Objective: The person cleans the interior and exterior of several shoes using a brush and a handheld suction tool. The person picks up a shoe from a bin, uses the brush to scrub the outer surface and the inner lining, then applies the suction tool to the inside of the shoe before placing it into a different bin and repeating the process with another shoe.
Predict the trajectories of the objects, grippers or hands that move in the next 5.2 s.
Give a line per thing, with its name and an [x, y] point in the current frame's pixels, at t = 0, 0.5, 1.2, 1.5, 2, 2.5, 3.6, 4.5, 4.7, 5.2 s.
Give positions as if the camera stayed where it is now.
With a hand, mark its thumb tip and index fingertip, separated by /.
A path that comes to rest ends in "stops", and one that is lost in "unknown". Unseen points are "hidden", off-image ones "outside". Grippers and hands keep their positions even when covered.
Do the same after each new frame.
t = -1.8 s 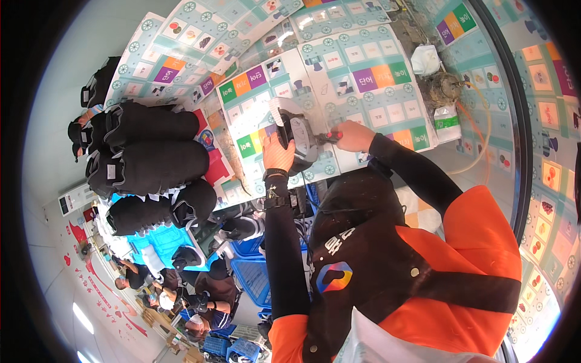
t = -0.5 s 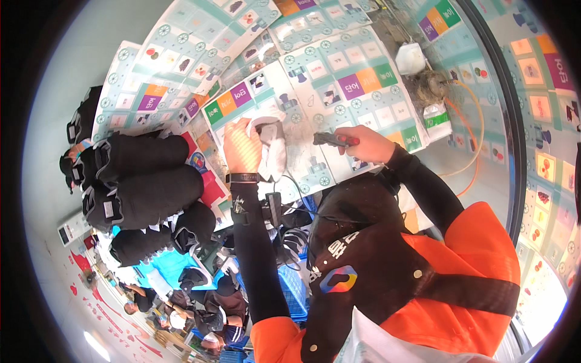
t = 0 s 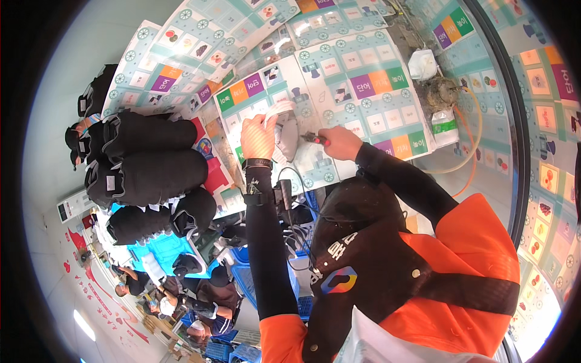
black shoe upper with grey lining: [281, 132] [283, 137] [275, 118] [277, 123] [277, 123] [276, 111] [275, 134] [283, 119] [277, 125] [280, 129]
red-handled air tool with hoses: [316, 139] [310, 138] [321, 123] [316, 119] [319, 123] [313, 113] [302, 131] [324, 111] [319, 116] [313, 124]
left hand: [275, 118]/[265, 119] [279, 125]/[265, 126] [271, 140]/[260, 138] [276, 165]/[263, 161] [301, 207]/[296, 210] [270, 123]/[260, 119] [267, 176]/[264, 180] [284, 155]/[272, 155] [280, 164]/[272, 164] [279, 165]/[267, 162]
right hand: [328, 143]/[323, 139] [319, 143]/[315, 142] [332, 130]/[325, 127] [326, 126]/[321, 121] [331, 127]/[325, 123] [322, 116]/[319, 113] [306, 136]/[302, 132] [330, 119]/[319, 115] [317, 129]/[309, 117] [318, 134]/[317, 135]

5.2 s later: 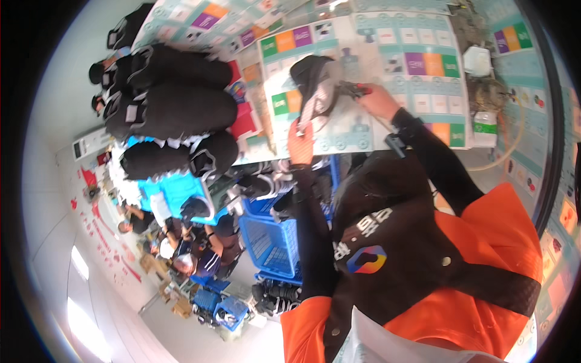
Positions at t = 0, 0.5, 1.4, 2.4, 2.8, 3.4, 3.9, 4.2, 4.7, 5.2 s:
black shoe upper with grey lining: [316, 89] [311, 93] [313, 98] [246, 87] [318, 121] [269, 111] [310, 103] [306, 104] [304, 103] [304, 88]
red-handled air tool with hoses: [354, 90] [358, 90] [355, 111] [373, 89] [379, 91] [392, 100] [362, 114] [359, 115] [368, 116] [369, 105]
left hand: [309, 124]/[298, 119] [307, 129]/[295, 123] [295, 117]/[298, 130] [256, 116]/[256, 109] [287, 128]/[279, 116] [291, 110]/[287, 100] [333, 82]/[323, 79] [331, 84]/[321, 80] [323, 82]/[317, 78] [333, 79]/[328, 75]
right hand: [357, 101]/[355, 102] [362, 97]/[360, 97] [360, 125]/[360, 120] [383, 108]/[377, 99] [386, 108]/[380, 100] [395, 115]/[389, 109] [365, 118]/[364, 118] [369, 122]/[367, 120] [371, 126]/[369, 121] [374, 116]/[372, 111]

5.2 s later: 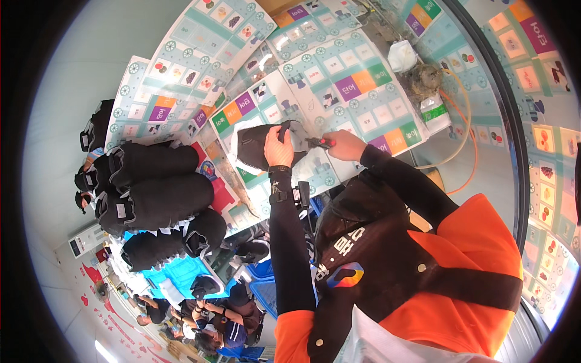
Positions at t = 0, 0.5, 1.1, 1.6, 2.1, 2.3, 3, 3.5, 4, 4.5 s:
black shoe upper with grey lining: [265, 146] [274, 153] [281, 164] [283, 166] [270, 170] [274, 177] [272, 169] [270, 155] [276, 149] [272, 147]
red-handled air tool with hoses: [320, 142] [322, 140] [323, 150] [322, 155] [336, 130] [359, 112] [356, 121] [354, 115] [329, 140] [337, 141]
left hand: [285, 131]/[279, 128] [295, 146]/[288, 142] [302, 174]/[295, 166] [307, 176]/[298, 168] [277, 179]/[271, 173] [256, 199]/[248, 192] [246, 195]/[250, 186] [241, 175]/[245, 173] [250, 157]/[252, 157] [249, 159]/[249, 159]
right hand: [330, 149]/[327, 145] [331, 142]/[330, 142] [334, 151]/[333, 151] [336, 158]/[339, 158] [348, 142]/[347, 136] [358, 127]/[362, 112] [325, 145]/[320, 127] [361, 123]/[361, 114] [336, 149]/[330, 141] [347, 148]/[345, 142]

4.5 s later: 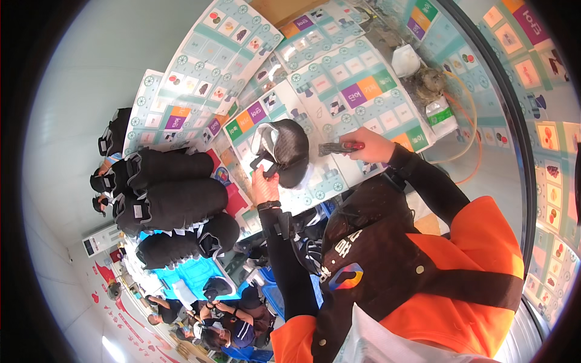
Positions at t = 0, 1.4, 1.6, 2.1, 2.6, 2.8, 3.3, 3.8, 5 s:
black shoe upper with grey lining: [281, 152] [280, 153] [285, 158] [282, 166] [291, 213] [296, 246] [143, 307] [132, 261] [132, 261]
red-handled air tool with hoses: [340, 147] [337, 144] [341, 144] [345, 136] [356, 112] [356, 111] hidden hidden hidden
left hand: [260, 165]/[260, 165] [260, 159]/[263, 151] [261, 162]/[263, 153] [255, 170]/[254, 162] [276, 234]/[272, 232] [298, 262]/[288, 262] [160, 309]/[155, 303] [221, 361]/[200, 349] outside/[252, 355]
right hand: [351, 153]/[349, 147] [351, 148]/[345, 145] [356, 147]/[352, 143] [360, 143]/[355, 140] [358, 123]/[352, 114] [365, 113]/[357, 98] [332, 138]/[324, 132] [220, 330]/[165, 334] outside

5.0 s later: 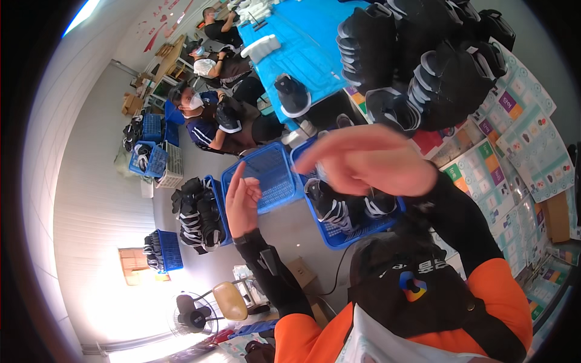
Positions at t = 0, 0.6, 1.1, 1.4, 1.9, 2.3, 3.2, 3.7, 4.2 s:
black shoe upper with grey lining: [393, 111] [393, 111] [393, 111] [393, 111] [393, 111] [393, 111] [379, 102] [440, 222] [438, 229]
left hand: [236, 182]/[241, 166] [189, 216]/[238, 173] [346, 147]/[365, 144] [405, 123]/[417, 133] [406, 120]/[433, 130] [414, 133]/[409, 118] [389, 100]/[387, 93] [450, 203]/[453, 193] [446, 218]/[447, 215]
right hand: [341, 161]/[301, 169] [549, 130]/[479, 134] [500, 223]/[473, 214] [503, 189]/[470, 206] [488, 186]/[459, 228] [466, 250]/[453, 264] [449, 232]/[459, 221] [466, 223]/[474, 212] [459, 238]/[461, 236]

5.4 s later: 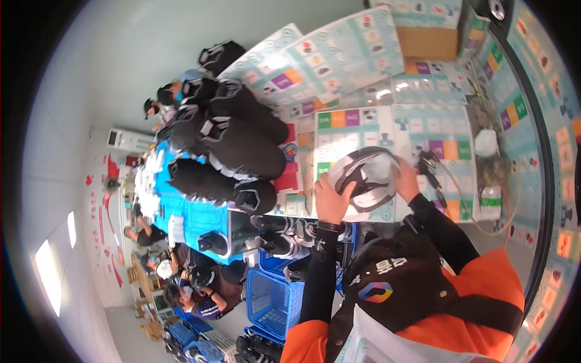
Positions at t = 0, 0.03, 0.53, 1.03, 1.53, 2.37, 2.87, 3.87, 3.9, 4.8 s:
red-handled air tool with hoses: [428, 171] [428, 171] [428, 171] [420, 161] [416, 175] [410, 185] [415, 188] [393, 178] [394, 177] [399, 179]
black shoe upper with grey lining: [365, 179] [364, 181] [363, 181] [372, 171] [386, 167] [386, 170] [382, 170] [373, 162] [374, 162] [371, 156]
left hand: [350, 179]/[322, 170] [353, 183]/[324, 174] [342, 170]/[330, 169] [367, 152]/[359, 137] [380, 166]/[367, 159] [395, 144]/[378, 127] [380, 145]/[380, 143] [371, 148]/[363, 144] [371, 149]/[363, 145] [363, 151]/[355, 149]
right hand: [392, 168]/[392, 157] [392, 169]/[393, 159] [381, 192]/[383, 188] [423, 175]/[426, 165] [417, 189]/[412, 177] [410, 196]/[406, 191] [415, 201]/[411, 193] [396, 188]/[395, 186] [396, 187]/[395, 184] [400, 192]/[399, 188]

